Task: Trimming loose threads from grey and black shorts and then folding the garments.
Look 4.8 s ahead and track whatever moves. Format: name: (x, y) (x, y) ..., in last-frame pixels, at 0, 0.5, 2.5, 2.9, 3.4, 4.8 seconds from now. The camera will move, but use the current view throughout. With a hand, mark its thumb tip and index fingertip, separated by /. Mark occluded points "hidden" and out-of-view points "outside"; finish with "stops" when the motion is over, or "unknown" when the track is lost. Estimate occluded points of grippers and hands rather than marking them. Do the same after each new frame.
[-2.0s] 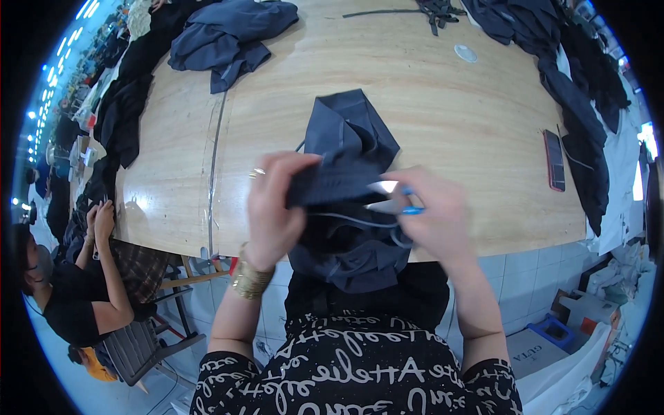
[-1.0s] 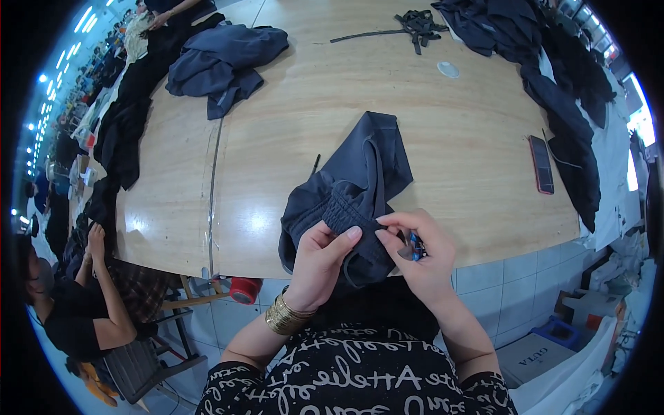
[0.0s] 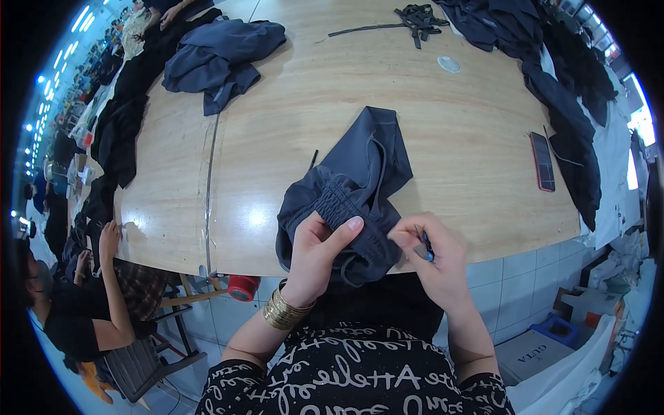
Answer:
grey drawstring shorts: (345, 192) (347, 192) (354, 205) (361, 196) (316, 202) (307, 211)
blue-handled thread snips: (426, 246) (383, 237) (428, 209) (518, 173) (383, 239) (369, 215)
left hand: (356, 220)/(359, 207) (362, 222)/(363, 202) (319, 243)/(315, 210) (264, 227)/(275, 163) (256, 222)/(263, 186) (312, 223)/(307, 204)
right hand: (393, 242)/(399, 237) (388, 232)/(383, 216) (415, 213)/(414, 183) (494, 165)/(491, 143) (387, 231)/(382, 219) (336, 215)/(349, 215)

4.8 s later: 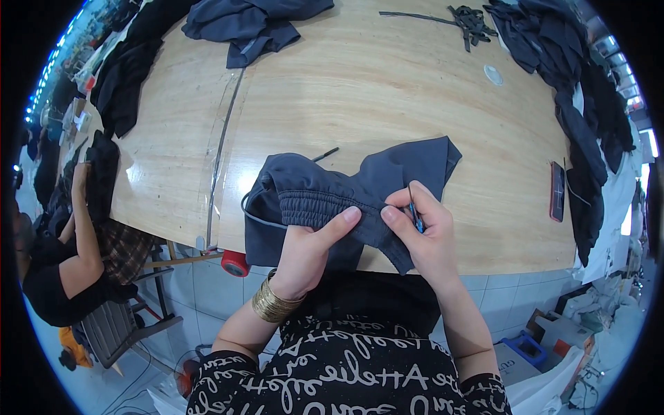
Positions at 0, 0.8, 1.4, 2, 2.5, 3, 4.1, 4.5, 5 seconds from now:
grey drawstring shorts: (348, 197) (356, 202) (358, 200) (360, 201) stops
blue-handled thread snips: (415, 215) (420, 232) (409, 231) (426, 231) (415, 236) (412, 234) (415, 234) (430, 242) (452, 247)
left hand: (352, 213)/(347, 190) (365, 212)/(375, 205) (367, 212)/(374, 202) (370, 213)/(373, 197) (366, 214)/(364, 192) (365, 211)/(362, 190) (367, 209)/(365, 191) (373, 220)/(372, 196) (372, 222)/(369, 198)
right hand: (381, 208)/(392, 210) (397, 239)/(421, 216) (397, 238)/(415, 217) (411, 237)/(428, 219) (407, 245)/(422, 223) (409, 241)/(421, 223) (409, 240)/(422, 224) (395, 237)/(409, 212) (420, 241)/(432, 227)

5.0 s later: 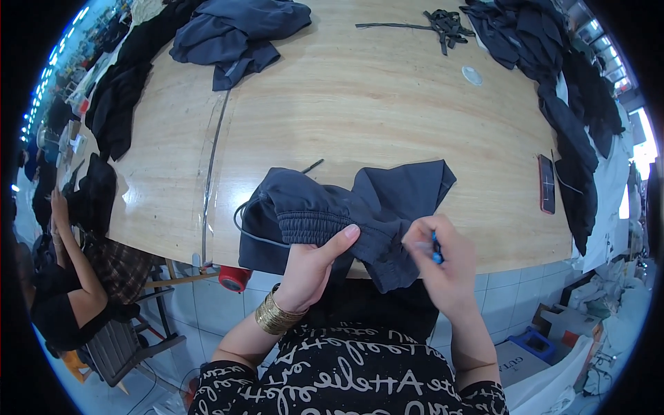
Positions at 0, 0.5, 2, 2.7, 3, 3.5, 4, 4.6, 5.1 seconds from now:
grey drawstring shorts: (345, 211) (347, 211) (349, 235) (279, 312) (257, 307) (370, 203) (322, 148) (311, 150) (373, 185)
blue-handled thread snips: (434, 249) (400, 241) (475, 167) (326, 227) (329, 231) (540, 179) (440, 139) (417, 158) (517, 197)
left hand: (353, 230)/(350, 207) (357, 230)/(358, 213) (327, 267)/(324, 222) (225, 404)/(290, 284) (161, 361)/(217, 247) (217, 188)/(228, 169) (229, 161)/(219, 146) (229, 159)/(227, 152) (292, 203)/(295, 191)
right hand: (402, 245)/(412, 231) (388, 247)/(406, 235) (442, 165)/(441, 150) (310, 244)/(298, 216) (304, 232)/(311, 231) (519, 169)/(510, 159) (433, 139)/(438, 131) (404, 154)/(407, 155) (503, 195)/(506, 196)

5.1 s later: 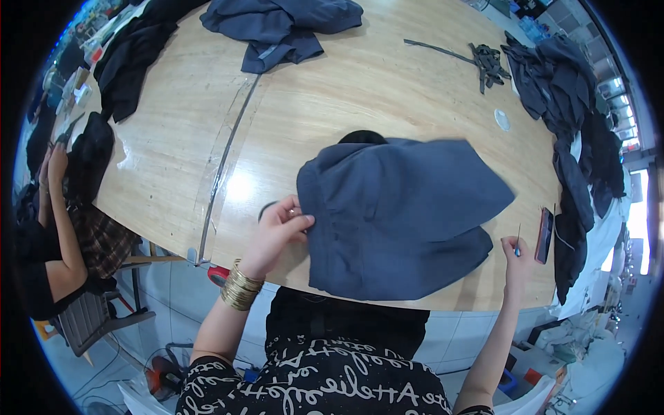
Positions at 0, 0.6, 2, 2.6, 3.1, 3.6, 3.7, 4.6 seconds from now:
grey drawstring shorts: (394, 213) (404, 218) (436, 258) (428, 251) (428, 247) (403, 214) (394, 203) (416, 223)
blue-handled thread snips: (518, 245) (436, 254) (518, 258) (495, 240) (480, 224) (414, 288) (415, 256) (428, 265)
left hand: (308, 215)/(312, 202) (354, 193)/(363, 183) (407, 230)/(407, 234) (394, 207)/(401, 220) (422, 259)/(435, 214) (355, 165)/(366, 162) (331, 159)/(349, 156) (376, 240)/(390, 232)
right hand: (505, 240)/(507, 242) (420, 244)/(424, 236) (501, 253)/(494, 251) (480, 235)/(474, 234) (457, 226)/(451, 229) (404, 283)/(400, 264) (422, 252)/(418, 228) (397, 254)/(407, 241)

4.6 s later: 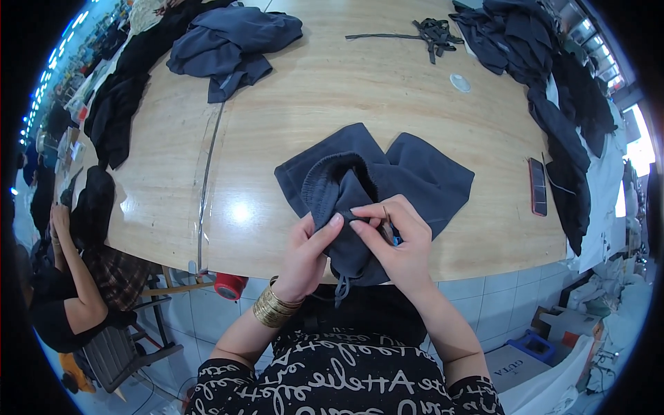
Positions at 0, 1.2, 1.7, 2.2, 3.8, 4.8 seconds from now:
grey drawstring shorts: (368, 192) (373, 194) (371, 194) (368, 200) (389, 199) (388, 199)
blue-handled thread snips: (390, 229) (387, 229) (403, 223) (405, 204) (412, 266) (411, 256)
left hand: (332, 215)/(348, 207) (344, 216)/(352, 208) (343, 222)/(348, 209) (292, 210)/(254, 165) (374, 224)/(369, 196) (387, 244)/(375, 202)
right hand: (357, 225)/(361, 210) (374, 237)/(392, 221) (385, 226)/(401, 214) (390, 204)/(395, 203) (392, 261)/(397, 249) (404, 263)/(419, 250)

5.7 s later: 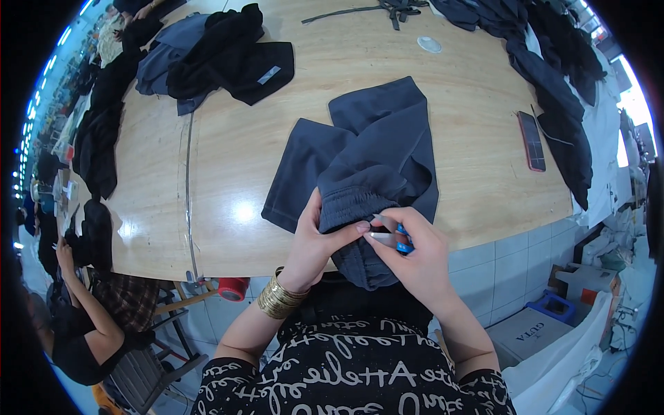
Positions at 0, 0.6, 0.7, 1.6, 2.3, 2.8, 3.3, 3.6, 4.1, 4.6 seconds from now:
grey drawstring shorts: (360, 176) (360, 177) (360, 177) (361, 177) (352, 202) (350, 195) (346, 200) (344, 164) (375, 199) (358, 214)
blue-handled thread snips: (393, 234) (418, 232) (422, 230) (394, 239) (437, 171) (412, 148) (408, 154) (444, 132) (481, 145) (442, 174)
left hand: (365, 227)/(347, 185) (371, 230)/(358, 189) (368, 228)/(355, 188) (363, 226)/(353, 191) (339, 216)/(356, 216) (361, 241)/(359, 209) (357, 172)/(357, 161) (262, 115)/(300, 101) (279, 170)/(299, 157) (318, 213)/(306, 175)
right hand: (373, 236)/(383, 220) (385, 235)/(392, 229) (389, 232)/(397, 224) (384, 243)/(397, 230) (415, 167)/(411, 172) (388, 150)/(383, 157) (366, 167)/(371, 147) (434, 150)/(432, 126) (459, 156)/(446, 145) (419, 174)/(430, 159)

